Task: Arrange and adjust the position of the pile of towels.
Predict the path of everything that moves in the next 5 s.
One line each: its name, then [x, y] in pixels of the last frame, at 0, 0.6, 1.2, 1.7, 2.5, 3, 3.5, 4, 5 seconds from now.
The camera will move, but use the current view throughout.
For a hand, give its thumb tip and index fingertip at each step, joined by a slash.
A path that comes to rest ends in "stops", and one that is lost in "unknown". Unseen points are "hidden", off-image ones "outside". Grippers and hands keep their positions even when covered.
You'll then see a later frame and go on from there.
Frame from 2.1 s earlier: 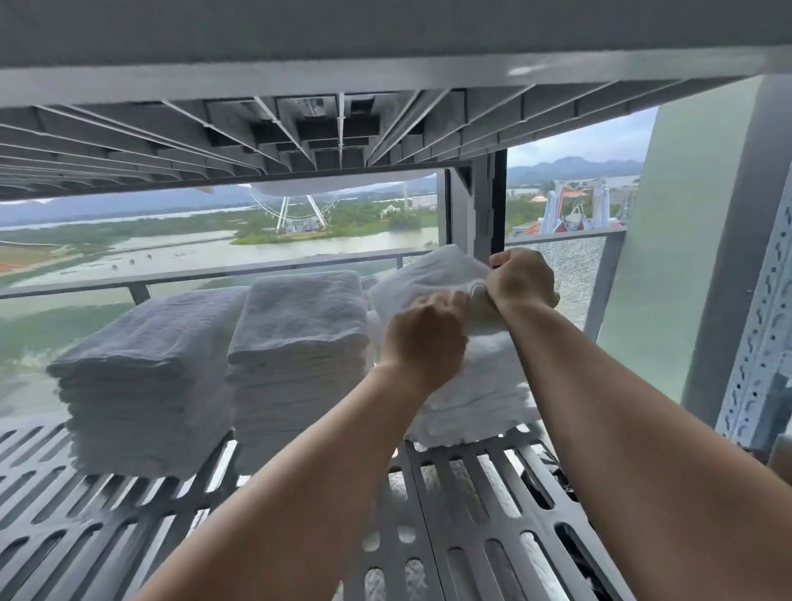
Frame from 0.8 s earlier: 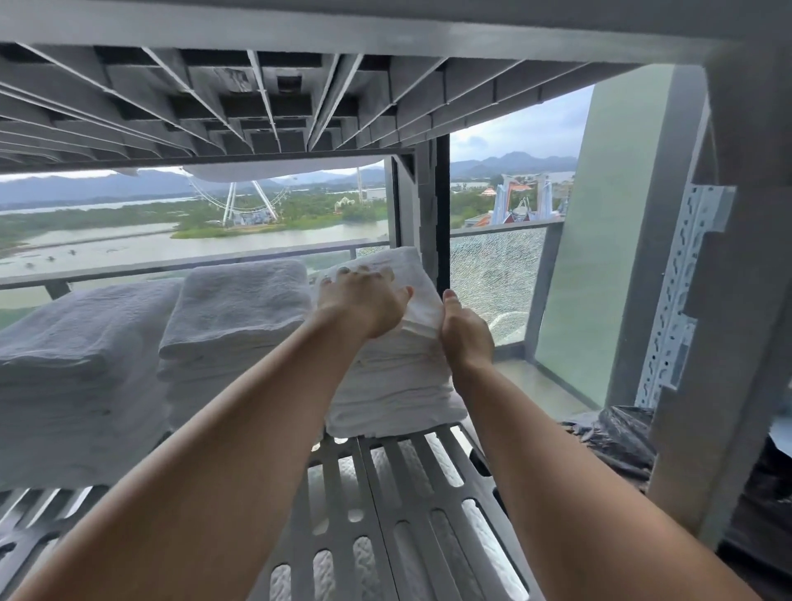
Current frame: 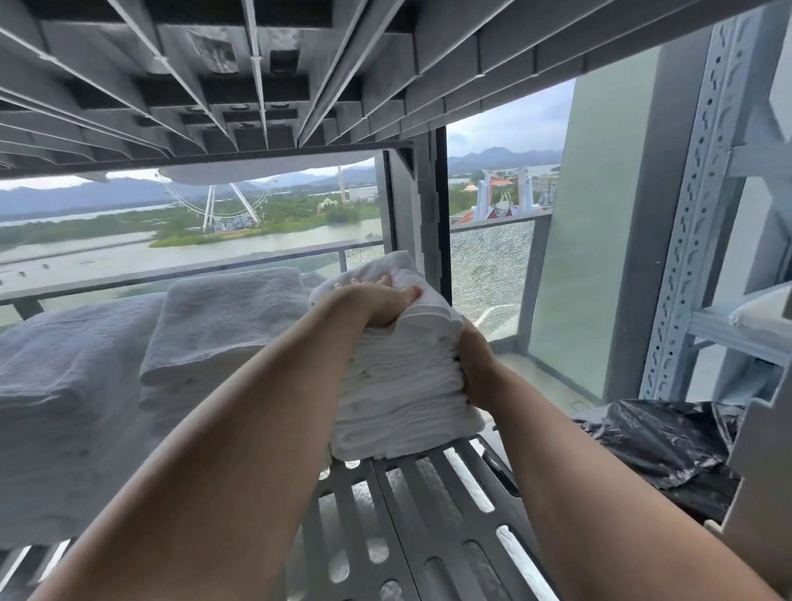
stack of folded white towels: [398, 362] [403, 363] [378, 360] [405, 353] stops
stack of folded white towels: [223, 347] [223, 347] [223, 347] [223, 347] [223, 347] [223, 347] [234, 390] [243, 401] [252, 403]
left hand: [421, 287]/[388, 275] [428, 291]/[395, 281] [396, 304]/[389, 303] [402, 272]/[394, 271] [389, 278]/[383, 278] [258, 286]/[252, 289] [190, 288]/[189, 285] [270, 306]/[278, 301] [292, 295]/[284, 318]
right hand: [437, 320]/[418, 326] [454, 326]/[425, 338] [389, 357]/[394, 309] [361, 363]/[382, 319] [369, 363]/[389, 326] [315, 427]/[313, 374] [226, 460]/[221, 402] [209, 434]/[230, 369] [159, 433]/[191, 359]

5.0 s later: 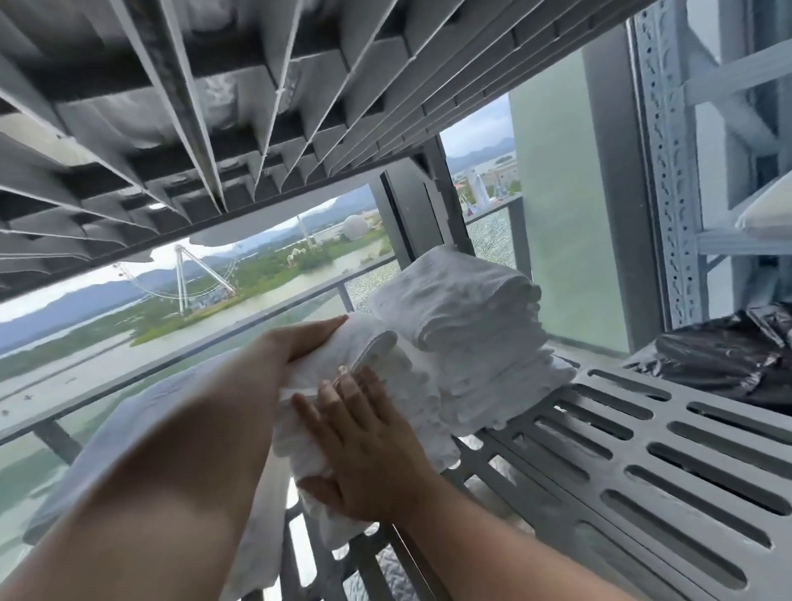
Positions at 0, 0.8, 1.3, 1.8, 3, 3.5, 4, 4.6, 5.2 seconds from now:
stack of folded white towels: [142, 440] [142, 440] [142, 440] [142, 440] [164, 510] [191, 492] [218, 494] [204, 486] [204, 485]
left hand: [354, 315]/[346, 343] [366, 309]/[356, 323] [294, 303]/[309, 328] [304, 379]/[323, 389] [84, 483]/[156, 485] [112, 441]/[162, 457] [192, 401]/[201, 399] [163, 439]/[185, 437] [170, 442]/[192, 453]
right hand: [300, 465]/[307, 386] [313, 451]/[320, 381] [336, 414]/[337, 359] [339, 386]/[341, 373] [112, 523]/[130, 459] [129, 531]/[153, 458] [131, 530]/[156, 462] [131, 536]/[162, 455] [126, 553]/[172, 474]

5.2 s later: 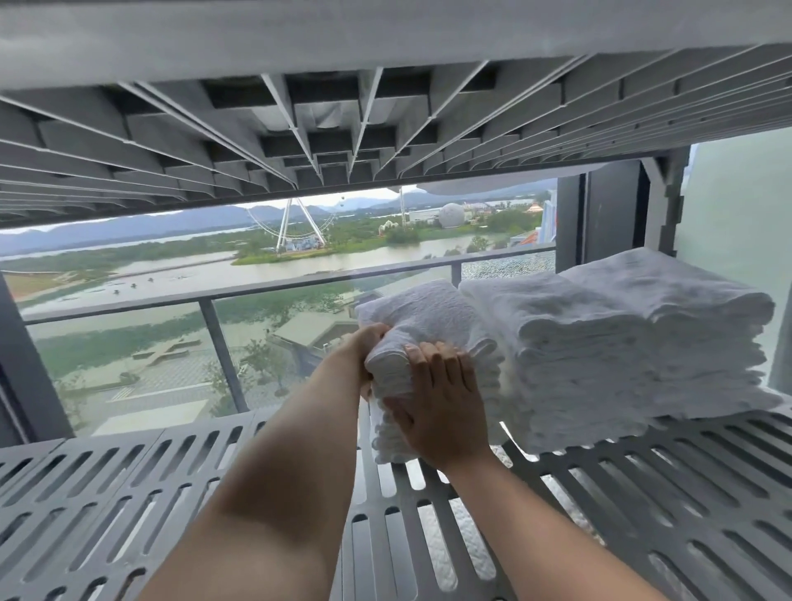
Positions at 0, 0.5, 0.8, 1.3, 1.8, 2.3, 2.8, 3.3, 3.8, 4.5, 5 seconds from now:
stack of folded white towels: [431, 369] [431, 371] [436, 374] [437, 385] [439, 392] [428, 398] [429, 397] [442, 388] [436, 383] [430, 379] [442, 384]
left hand: [396, 331]/[409, 345] [391, 339]/[389, 349] [427, 300]/[423, 293] [452, 297]/[435, 303] [456, 299]/[440, 307] [444, 308]/[441, 310] [435, 308]/[436, 316] [451, 280]/[446, 280] [500, 306]/[494, 303] [517, 305]/[507, 306] [491, 302]/[479, 296]
right hand: [391, 390]/[420, 350] [391, 391]/[416, 352] [393, 396]/[415, 353] [396, 383]/[415, 348] [413, 390]/[420, 363] [438, 347]/[446, 351] [448, 349]/[450, 355] [477, 339]/[476, 336] [522, 343]/[521, 331] [542, 338]/[548, 330] [552, 340]/[552, 325]

